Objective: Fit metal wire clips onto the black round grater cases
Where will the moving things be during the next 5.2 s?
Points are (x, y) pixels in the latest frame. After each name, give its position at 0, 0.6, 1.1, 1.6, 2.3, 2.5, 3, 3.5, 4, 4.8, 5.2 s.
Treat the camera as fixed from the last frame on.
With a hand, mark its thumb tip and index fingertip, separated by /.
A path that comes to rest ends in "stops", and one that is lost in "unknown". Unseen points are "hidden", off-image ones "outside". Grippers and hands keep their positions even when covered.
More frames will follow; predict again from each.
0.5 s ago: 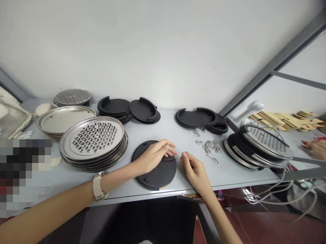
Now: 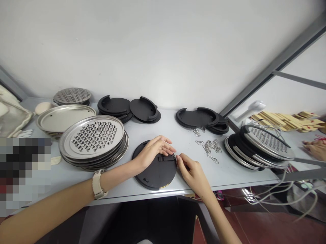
left hand: (166, 137)/(172, 143) (169, 144)/(172, 147) (163, 133)/(160, 153) (161, 130)/(155, 150) (163, 132)/(155, 151) (168, 139)/(156, 151) (168, 140)/(156, 151) (165, 163)/(161, 158) stops

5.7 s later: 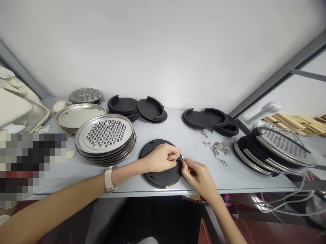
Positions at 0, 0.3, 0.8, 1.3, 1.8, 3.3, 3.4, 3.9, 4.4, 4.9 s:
small metal wire clip: (181, 158) (182, 155) (182, 154) (180, 158) (182, 156) (181, 151) (184, 155) (182, 154) (183, 152) (185, 154)
left hand: (173, 162)/(168, 157) (173, 162)/(168, 157) (173, 162)/(169, 157) (173, 163)/(169, 157) (172, 162)/(168, 158) (170, 152)/(174, 151) (169, 152)/(174, 153) (176, 159)/(179, 158) (178, 159)/(191, 156) (178, 159)/(189, 156)
right hand: (183, 164)/(191, 174) (182, 160)/(190, 170) (183, 161)/(190, 171) (182, 165)/(190, 174) (182, 163)/(189, 171) (183, 158)/(181, 159) (183, 158)/(181, 159) (185, 159)/(182, 161) (184, 160)/(180, 159) (185, 159)/(183, 161)

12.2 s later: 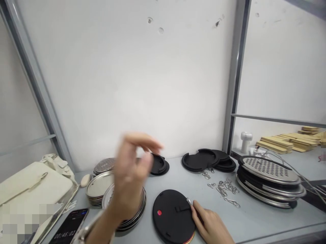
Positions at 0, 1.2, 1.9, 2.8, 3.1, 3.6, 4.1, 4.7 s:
left hand: (164, 161)/(169, 159) (188, 210)/(183, 205) (188, 210)/(184, 203) (188, 210)/(189, 205) (188, 211)/(188, 205) (188, 211)/(189, 204) (189, 209)/(189, 203) (188, 208)/(187, 203)
right hand: (192, 208)/(190, 209) (192, 209)/(192, 214) (191, 209)/(195, 218) (191, 208)/(193, 217) stops

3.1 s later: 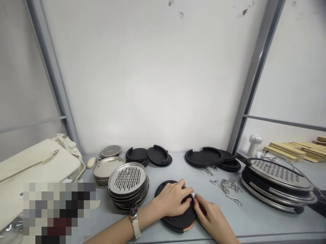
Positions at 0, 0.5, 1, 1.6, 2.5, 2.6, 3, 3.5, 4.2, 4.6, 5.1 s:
left hand: (190, 200)/(190, 195) (190, 201)/(190, 195) (190, 199)/(191, 194) (190, 198)/(189, 194) (190, 198)/(194, 191) (190, 198)/(194, 188) (190, 199)/(192, 194) (191, 199)/(192, 194) (192, 200)/(191, 197) (193, 201)/(193, 198) (192, 202)/(193, 194)
right hand: (192, 199)/(193, 207) (193, 201)/(191, 205) (194, 199)/(192, 205) (195, 199)/(193, 205) (194, 199)/(192, 201) (195, 198)/(193, 201) (194, 198)/(192, 202) (193, 200)/(194, 205) (195, 200)/(196, 205) (196, 200)/(197, 206) (196, 199)/(194, 200)

